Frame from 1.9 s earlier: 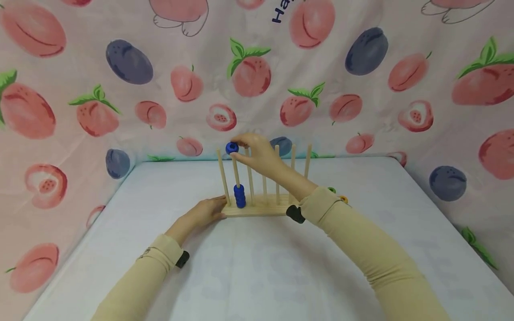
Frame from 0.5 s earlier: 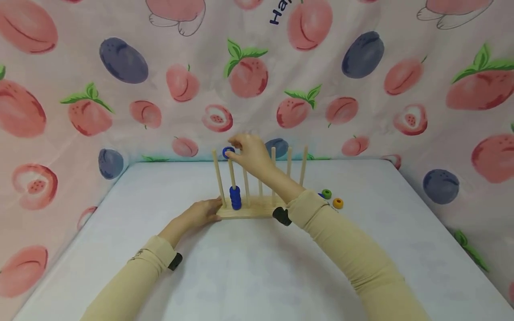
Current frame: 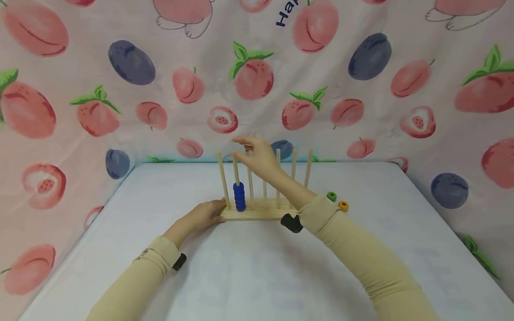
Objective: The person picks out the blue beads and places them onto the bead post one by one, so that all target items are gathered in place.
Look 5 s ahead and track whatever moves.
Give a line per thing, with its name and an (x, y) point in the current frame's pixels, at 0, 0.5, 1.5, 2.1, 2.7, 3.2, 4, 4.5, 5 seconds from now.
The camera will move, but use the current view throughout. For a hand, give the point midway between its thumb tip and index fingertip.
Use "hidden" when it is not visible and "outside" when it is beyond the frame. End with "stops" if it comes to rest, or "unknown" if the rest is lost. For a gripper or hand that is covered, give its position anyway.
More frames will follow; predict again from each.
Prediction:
right hand: (234, 147) (248, 157) (295, 185) (313, 192) (320, 209) (321, 214) (318, 219) (317, 218) (314, 216)

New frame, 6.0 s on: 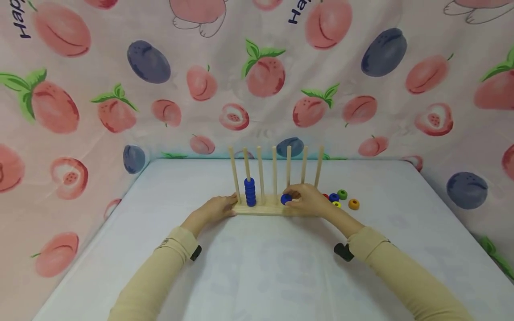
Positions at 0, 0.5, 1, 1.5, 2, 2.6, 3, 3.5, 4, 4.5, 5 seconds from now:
blue wooden bead: (287, 200) (270, 194) (263, 189) (259, 185) (251, 169) (245, 149) (246, 144) (244, 147) (249, 177) stops
right hand: (286, 200) (269, 194) (263, 190) (259, 186) (251, 169) (245, 149) (247, 145) (245, 145) (248, 151) (271, 170) (291, 188)

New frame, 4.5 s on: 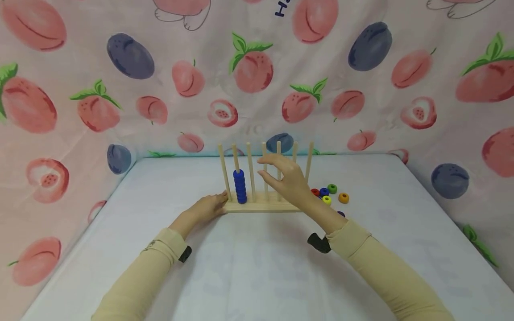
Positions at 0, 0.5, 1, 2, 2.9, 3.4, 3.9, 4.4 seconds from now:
blue wooden bead: hidden hidden hidden (316, 201) (317, 202) (316, 198) (309, 201) (295, 198)
right hand: (260, 166) (281, 184) (306, 195) (318, 201) (317, 202) (317, 199) (309, 202) (295, 198)

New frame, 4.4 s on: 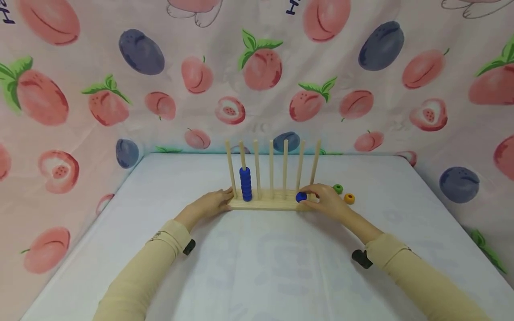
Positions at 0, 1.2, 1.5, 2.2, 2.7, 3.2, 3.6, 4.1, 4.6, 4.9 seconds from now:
blue wooden bead: (301, 197) (265, 181) (258, 178) (246, 167) (240, 156) (239, 147) (241, 144) (241, 140) (244, 167) (244, 167)
right hand: (301, 197) (264, 181) (258, 178) (244, 169) (238, 157) (239, 147) (241, 144) stops

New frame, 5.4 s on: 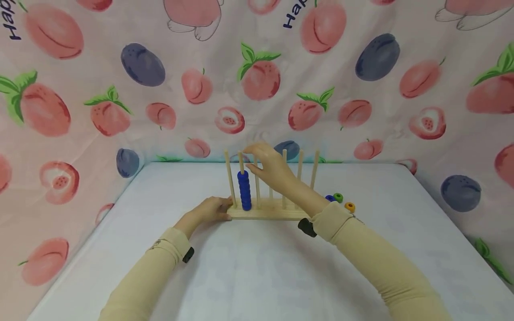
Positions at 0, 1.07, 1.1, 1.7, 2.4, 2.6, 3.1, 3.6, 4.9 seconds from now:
right hand: (246, 157) (296, 194) (298, 195) (320, 200) (331, 194) (329, 192) (329, 194) (328, 198) (330, 198)

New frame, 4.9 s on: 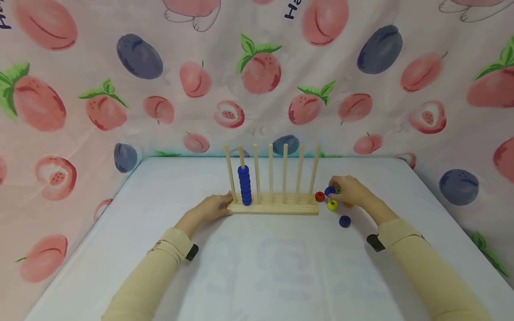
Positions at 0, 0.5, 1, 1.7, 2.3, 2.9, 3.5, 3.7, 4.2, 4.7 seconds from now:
blue wooden bead: (330, 192) (327, 191) (320, 196) (303, 202) (292, 201) (278, 190) (262, 175) (257, 172) (253, 169) (246, 164)
right hand: (331, 193) (327, 191) (320, 196) (304, 201) (291, 201) (278, 191) (263, 176) (258, 173) (254, 170) (247, 163)

